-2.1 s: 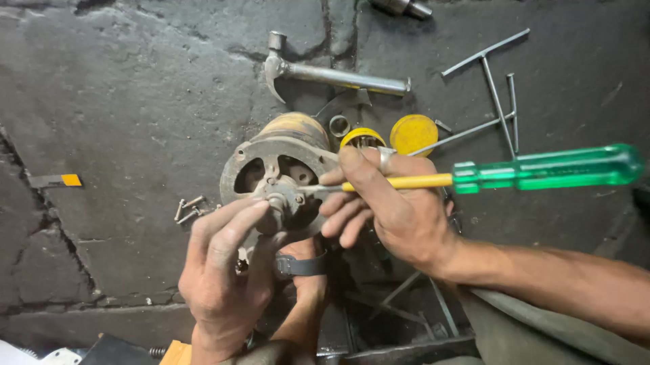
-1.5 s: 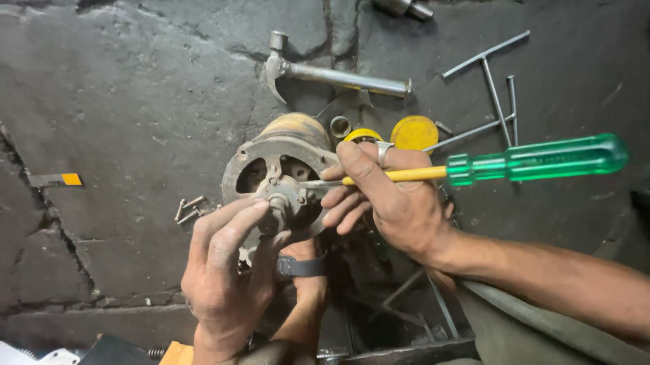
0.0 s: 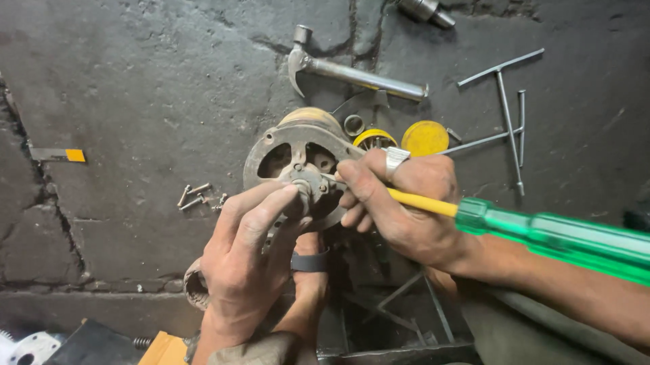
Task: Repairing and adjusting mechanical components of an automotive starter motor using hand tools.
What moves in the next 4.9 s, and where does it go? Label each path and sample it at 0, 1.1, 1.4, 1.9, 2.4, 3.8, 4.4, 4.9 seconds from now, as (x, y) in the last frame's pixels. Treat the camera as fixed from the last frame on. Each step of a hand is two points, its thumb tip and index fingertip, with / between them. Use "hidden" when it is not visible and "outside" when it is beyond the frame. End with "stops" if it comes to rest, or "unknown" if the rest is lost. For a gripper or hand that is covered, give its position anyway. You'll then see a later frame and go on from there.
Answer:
screwdriver with green handle and yellow shaft: (467, 215) (463, 213) (474, 218) (469, 224) (477, 198) (459, 221) (453, 211) (473, 218)
grey metal motor end housing with shaft: (302, 180) (295, 185) (294, 185) (293, 185) (296, 184) (290, 186) (293, 185) (295, 184)
left hand: (302, 216)/(287, 186) (296, 222)/(299, 192) (323, 239)/(269, 188) (309, 222)/(288, 191) (310, 219)/(297, 190) (299, 223)/(298, 192) (300, 223)/(302, 192) (303, 220)/(288, 189)
right hand: (349, 170)/(345, 188) (339, 170)/(339, 190) (345, 177)/(339, 190) (338, 176)/(336, 194) (346, 163)/(343, 180) (332, 174)/(341, 194) (327, 169)/(334, 183) (339, 176)/(337, 182)

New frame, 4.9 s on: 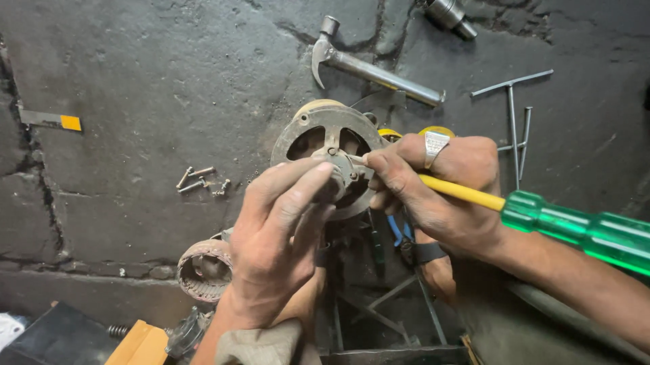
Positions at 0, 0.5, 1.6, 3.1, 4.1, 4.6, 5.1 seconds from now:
screwdriver with green handle and yellow shaft: (514, 208) (520, 186) (532, 161) (520, 164) (518, 173) (517, 174) (526, 186)
right hand: (377, 160)/(371, 166) (384, 149)/(373, 159) (402, 128)/(372, 153) (397, 127)/(368, 149) (394, 134)/(365, 154) (400, 132)/(369, 155) (402, 142)/(373, 160)

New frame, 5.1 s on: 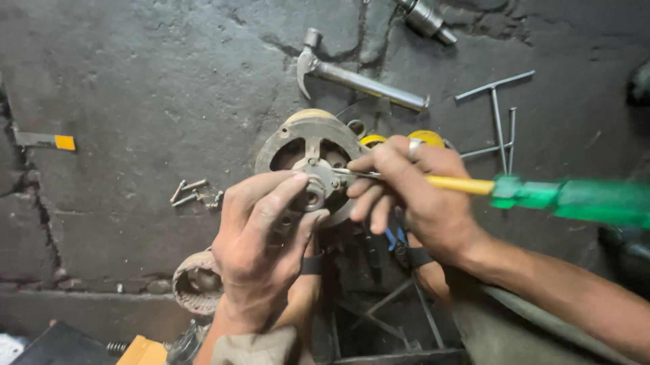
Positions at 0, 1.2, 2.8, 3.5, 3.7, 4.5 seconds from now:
screwdriver with green handle and yellow shaft: (503, 190) (505, 224) (624, 190) (571, 195) (573, 198) (451, 272)
grey metal motor end housing with shaft: (311, 175) (322, 172) (349, 223) (321, 190) (314, 195) (320, 191)
right hand: (384, 152)/(358, 169) (376, 183)/(357, 180) (429, 209)/(430, 203) (588, 181)/(550, 189) (586, 182)/(549, 192) (393, 214)/(386, 179)

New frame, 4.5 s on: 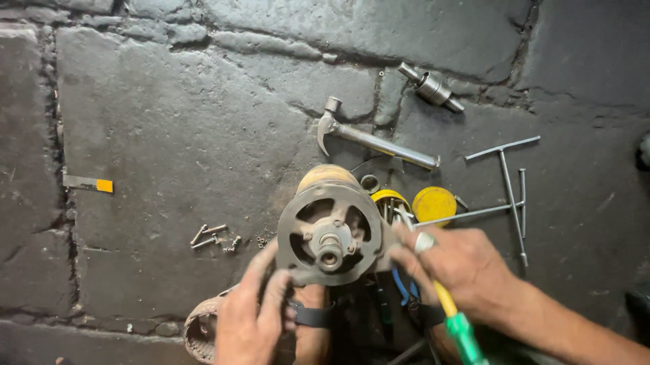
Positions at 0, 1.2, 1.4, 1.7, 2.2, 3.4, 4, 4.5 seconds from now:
screwdriver with green handle and yellow shaft: (457, 324) (489, 217) (486, 228) (481, 240) (487, 294) (482, 267) (479, 243) (487, 235)
grey metal motor end housing with shaft: (330, 235) (304, 221) (298, 223) (298, 221) (308, 217) stops
left hand: (289, 276)/(279, 243) (326, 258)/(321, 214) (334, 259)/(332, 223) (329, 253)/(331, 221) stops
right hand: (399, 263)/(393, 230) (401, 206)/(392, 214) (392, 217)/(383, 223) (385, 215)/(379, 226) (389, 233)/(379, 243) (388, 228)/(382, 228) (379, 219)/(370, 217) (390, 205)/(375, 216)

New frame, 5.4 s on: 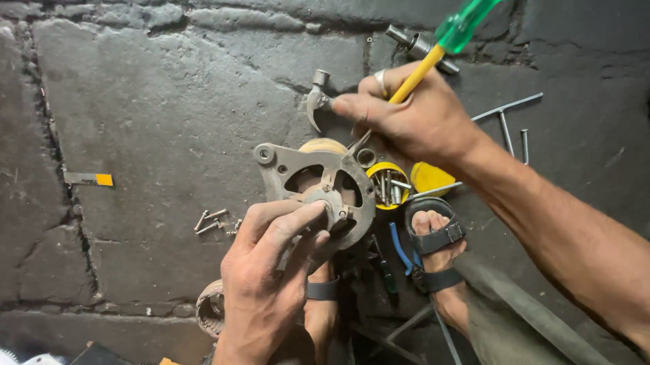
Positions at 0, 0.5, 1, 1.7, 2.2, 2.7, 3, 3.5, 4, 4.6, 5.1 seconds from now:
screwdriver with green handle and yellow shaft: (447, 43) (421, 68) (421, 50) (439, 33) (431, 33) (438, 30) (467, 21) (439, 41) (419, 94) (424, 118) (443, 126)
left hand: (325, 239)/(318, 204) (326, 238)/(320, 204) (327, 240)/(319, 207) (317, 243)/(320, 204) (345, 250)/(316, 202) (338, 239)/(310, 207) (332, 236)/(309, 208) stops
right hand: (338, 108)/(361, 134) (324, 133)/(350, 155) (327, 123)/(355, 145) (331, 116)/(355, 139) (327, 117)/(350, 140) (333, 116)/(357, 139) (345, 114)/(363, 133) (350, 137)/(385, 147) (349, 171)/(376, 172) (353, 183)/(389, 190) (361, 184)/(384, 193)

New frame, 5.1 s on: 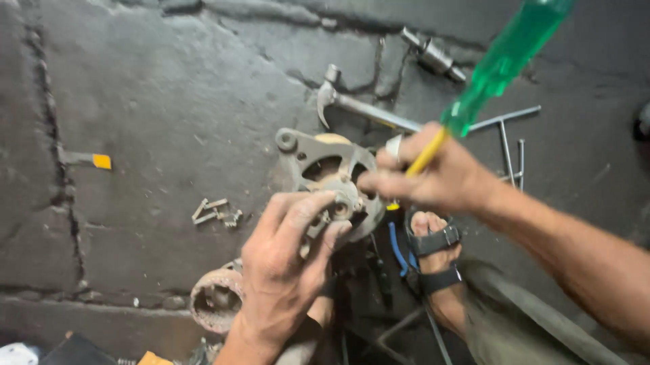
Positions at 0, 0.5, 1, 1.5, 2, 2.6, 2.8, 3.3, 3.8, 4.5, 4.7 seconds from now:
screwdriver with green handle and yellow shaft: (453, 124) (469, 105) (488, 96) (477, 122) (494, 163) (484, 161) (493, 162) (520, 139) (511, 127) (498, 164) (519, 132)
left hand: (339, 223)/(326, 192) (334, 222)/(320, 192) (332, 224)/(321, 196) (326, 221)/(318, 195) (321, 223)/(319, 195) (339, 227)/(325, 192) (340, 229)/(325, 189) (339, 223)/(325, 188) (339, 223)/(328, 188) (329, 222)/(328, 180) (323, 227)/(322, 183)
right hand: (371, 176)/(391, 186) (366, 168)/(407, 180) (381, 161)/(397, 178) (378, 176)/(421, 191) (383, 186)/(412, 199) (382, 189)/(412, 198) (386, 187)/(410, 197) (390, 174)/(426, 187) (384, 177)/(424, 181) (386, 187)/(420, 192) (389, 175)/(438, 185)

